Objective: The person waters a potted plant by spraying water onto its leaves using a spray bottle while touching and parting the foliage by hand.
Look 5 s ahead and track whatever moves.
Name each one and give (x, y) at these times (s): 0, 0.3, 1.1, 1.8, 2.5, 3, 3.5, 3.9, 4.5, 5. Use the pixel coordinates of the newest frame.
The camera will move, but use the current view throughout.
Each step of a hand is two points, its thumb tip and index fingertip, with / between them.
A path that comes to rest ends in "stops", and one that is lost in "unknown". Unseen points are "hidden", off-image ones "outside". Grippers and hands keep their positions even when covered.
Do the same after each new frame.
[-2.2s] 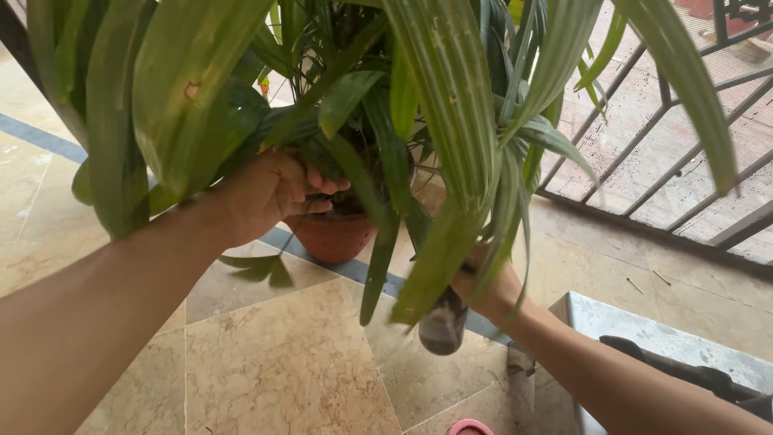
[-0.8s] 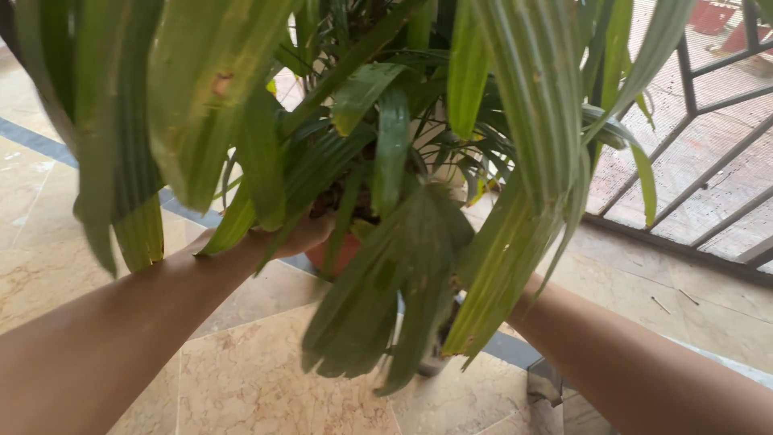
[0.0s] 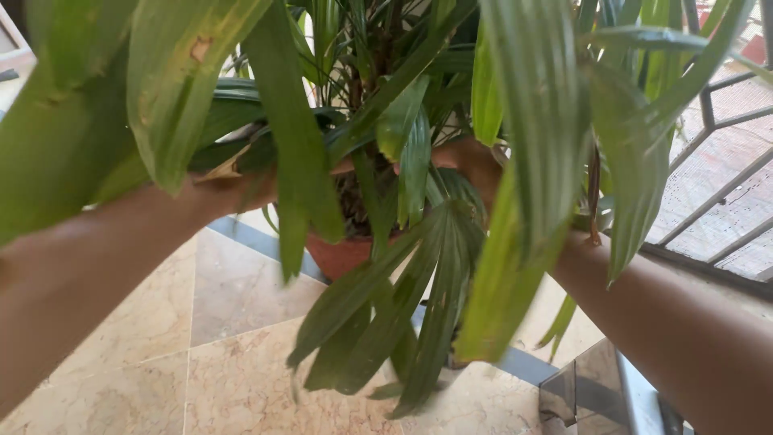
left hand: (337, 168)/(322, 145) (309, 140)/(294, 122) outside outside (241, 48)/(292, 65) (248, 138)/(292, 149) (273, 152)/(312, 166) (278, 159)/(315, 172) (255, 181)/(294, 192) (224, 216)/(262, 220)
right hand: (425, 184)/(418, 147) (465, 155)/(456, 115) (550, 72)/(540, 14) (526, 32)/outside (506, 176)/(472, 124) (518, 202)/(500, 139) (525, 187)/(516, 118) (518, 141)/(516, 73) (515, 211)/(520, 179) (493, 321)/(501, 283)

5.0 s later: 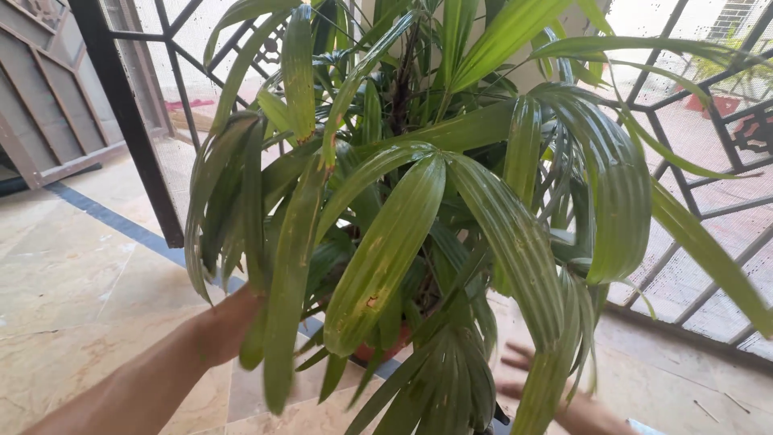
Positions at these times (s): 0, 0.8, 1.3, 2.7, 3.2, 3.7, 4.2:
dark translucent spray bottle: hidden (480, 424) (518, 409) hidden hidden outside outside
left hand: (269, 285)/(297, 286) (343, 287)/(377, 289) (341, 289)/(381, 309) unknown
right hand: (501, 385)/(509, 346) (476, 381)/(476, 353) (525, 345)/(516, 307) outside outside/(764, 259) (683, 182)/(650, 253) outside/(732, 245)

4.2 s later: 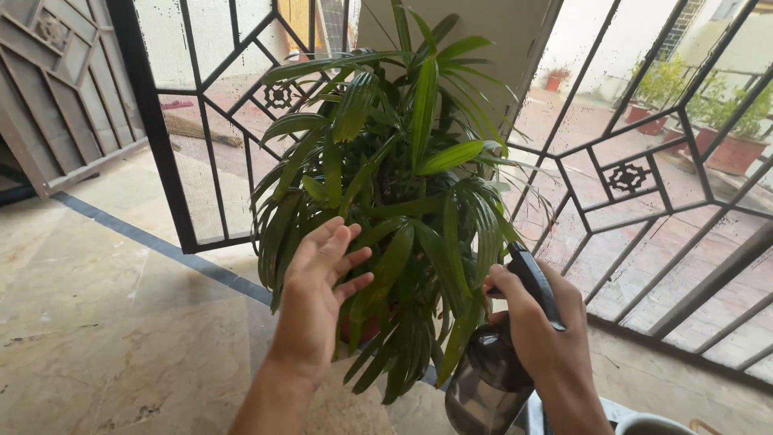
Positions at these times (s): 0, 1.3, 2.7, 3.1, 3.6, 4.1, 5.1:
dark translucent spray bottle: (493, 356) (499, 368) (487, 361) (496, 365) (494, 356) (495, 356) (527, 351)
left hand: (339, 229)/(343, 216) (353, 255)/(323, 224) (386, 258)/(345, 221) (385, 261)/(346, 223) (393, 256)/(354, 220) stops
right hand: (503, 269)/(493, 283) (503, 282)/(490, 295) (493, 271)/(482, 287) (484, 261)/(482, 287) (491, 266)/(492, 268) (499, 266)/(495, 272) (533, 256)/(523, 272)

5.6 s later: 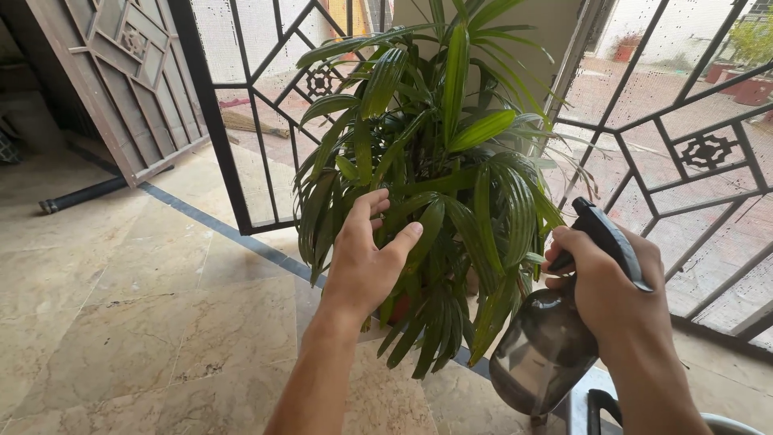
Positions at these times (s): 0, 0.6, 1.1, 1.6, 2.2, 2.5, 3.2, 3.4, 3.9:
dark translucent spray bottle: (551, 326) (548, 331) (543, 328) (552, 315) (563, 314) (568, 314) (555, 290) (555, 273) (705, 144)
left hand: (416, 225)/(381, 191) (382, 211)/(349, 176) (378, 206)/(345, 175) (377, 204)/(345, 174) (370, 197)/(345, 177) (374, 196)/(351, 176) (359, 150)/(345, 146) (350, 97)/(335, 103) outside
right hand: (562, 229)/(555, 253) (554, 226)/(546, 257) (551, 227)/(543, 261) (570, 216)/(565, 233) (584, 213)/(571, 234) (580, 215)/(571, 233) (561, 183)/(552, 201) (557, 161)/(553, 195) outside/(639, 40)

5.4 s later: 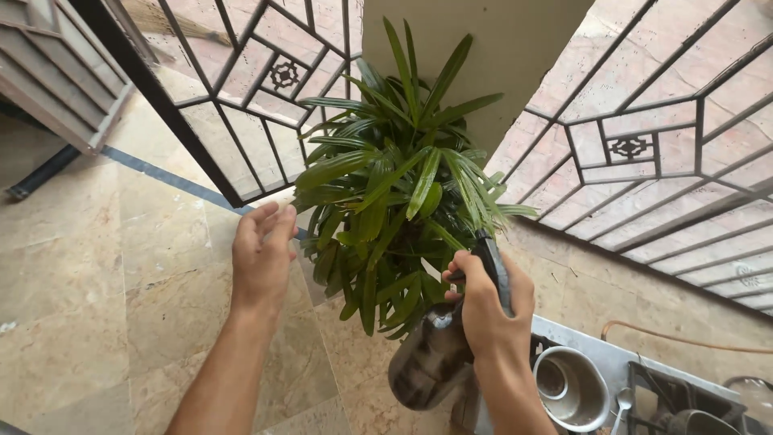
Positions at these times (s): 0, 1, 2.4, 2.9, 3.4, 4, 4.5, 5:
dark translucent spray bottle: (440, 338) (355, 247) (269, 209) (235, 193) (228, 190) (195, 162) (147, 138) (144, 146)
left hand: (290, 209)/(277, 205) (296, 124)/(297, 127) (280, 80)/(294, 85) (289, 82)/(303, 88) (294, 78)/(310, 82) (262, 61)/(284, 67) (242, 70)/(270, 78) (250, 59)/(281, 66)
right hand: (465, 255)/(455, 268) (394, 186)/(382, 199) (335, 180)/(331, 185) (296, 164)/(293, 168) (286, 162)/(279, 174) (248, 145)/(249, 152) (201, 124)/(206, 132) (198, 128)/(202, 133)

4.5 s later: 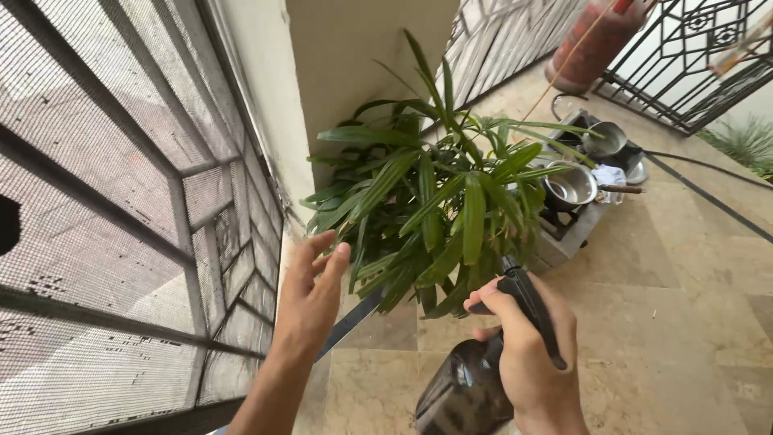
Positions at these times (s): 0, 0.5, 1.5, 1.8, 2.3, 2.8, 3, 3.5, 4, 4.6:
dark translucent spray bottle: (472, 369) (480, 376) (444, 343) (446, 346) (444, 343) (451, 354) (455, 360) (441, 369) (441, 367) (450, 367)
left hand: (343, 248)/(333, 233) (362, 224)/(347, 207) (369, 241)/(358, 219) (370, 244)/(359, 218) (368, 249)/(356, 218) (374, 263)/(363, 232) (376, 273)/(365, 241) (373, 283)/(360, 254) (372, 284)/(360, 255) (367, 282)/(353, 254)
right hand: (494, 286)/(484, 291) (494, 293)/(481, 297) (461, 289)/(457, 293) (469, 292)/(463, 292) (467, 290)/(460, 290) (477, 306)/(470, 305) (476, 314)/(471, 313) (458, 329)/(451, 328) (462, 326)/(455, 326) (475, 327)/(467, 326)

